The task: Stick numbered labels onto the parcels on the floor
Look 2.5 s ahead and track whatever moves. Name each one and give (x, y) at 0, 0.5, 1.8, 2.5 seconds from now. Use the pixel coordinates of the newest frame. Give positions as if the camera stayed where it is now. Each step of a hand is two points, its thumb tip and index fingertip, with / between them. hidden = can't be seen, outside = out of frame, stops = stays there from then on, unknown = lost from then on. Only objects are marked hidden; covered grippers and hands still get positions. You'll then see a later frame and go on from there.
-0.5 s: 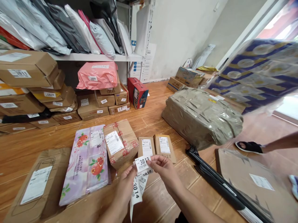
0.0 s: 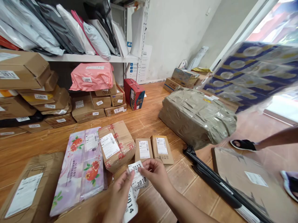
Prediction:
strip of numbered labels: (133, 195) (137, 188) (137, 180) (130, 180)
white label numbered 3013: (136, 168) (137, 170) (136, 162) (130, 159)
left hand: (132, 169)/(136, 167) (136, 173)/(140, 168) (132, 166)/(140, 170) (125, 162)/(131, 164)
right hand: (137, 172)/(142, 168) (136, 170)/(139, 163) (142, 158)/(139, 155) (137, 169)/(137, 167)

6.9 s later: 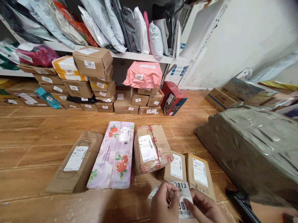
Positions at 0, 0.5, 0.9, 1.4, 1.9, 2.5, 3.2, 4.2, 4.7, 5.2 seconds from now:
strip of numbered labels: (182, 206) (152, 194) (129, 185) (140, 190) (143, 199) (141, 195) (142, 196) (142, 193) (146, 187) (157, 191)
white label numbered 3013: (180, 187) (153, 171) (133, 159) hidden hidden (141, 159) (143, 159) (143, 160) (145, 164) (158, 171)
right hand: (183, 201)/(184, 205) (181, 161)/(180, 161) (143, 197)/(140, 176) (149, 186)/(143, 180) (150, 196)/(144, 189) (147, 203)/(140, 194) stops

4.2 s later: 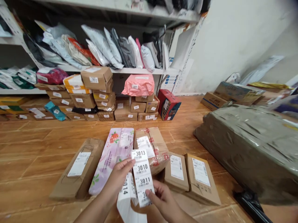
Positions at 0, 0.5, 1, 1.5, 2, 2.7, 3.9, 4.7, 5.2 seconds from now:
strip of numbered labels: (140, 182) (143, 176) (153, 179) (152, 189) (143, 193) (158, 180) (157, 194) (152, 178) (148, 204)
white label numbered 3013: (140, 154) (142, 157) (153, 162) hidden hidden hidden hidden hidden hidden
left hand: (138, 159)/(139, 161) (137, 158)/(138, 164) (149, 170)/(150, 174) (151, 176)/(153, 185) (145, 165)/(146, 167) (150, 190)/(150, 179) (156, 177)/(159, 190) (152, 179)/(148, 166) (155, 184)/(154, 193)

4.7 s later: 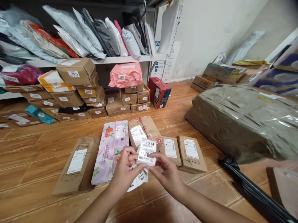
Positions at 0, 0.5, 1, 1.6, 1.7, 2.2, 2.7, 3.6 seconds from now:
strip of numbered labels: (144, 162) (144, 184) (143, 188) (137, 185) (135, 186) (117, 179) (100, 146) (100, 151)
white label numbered 3016: (151, 172) (150, 172) (147, 169) (142, 170) (139, 170) (155, 154) (156, 140) (156, 135)
left hand: (145, 162)/(140, 153) (149, 167)/(149, 175) (148, 168)/(146, 173) (141, 165)/(137, 174) (138, 161)/(133, 172) (124, 167)/(117, 173) (101, 156)/(100, 152) (98, 156)/(97, 152)
right hand: (149, 168)/(150, 157) (151, 169)/(151, 167) (148, 167)/(149, 163) (146, 167)/(145, 168) (141, 165)/(140, 167) (158, 154)/(158, 153) (158, 137)/(159, 138) (158, 132)/(157, 133)

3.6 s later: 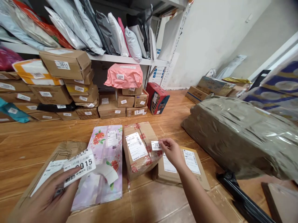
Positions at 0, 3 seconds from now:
left hand: (79, 174)/(79, 168) outside

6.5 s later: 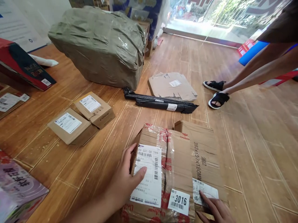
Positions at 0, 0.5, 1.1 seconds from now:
left hand: (144, 164)/(136, 144) (126, 164)/(133, 157) (148, 163)/(147, 153)
right hand: (198, 207)/(203, 191) (195, 200)/(201, 185) (203, 200)/(199, 184)

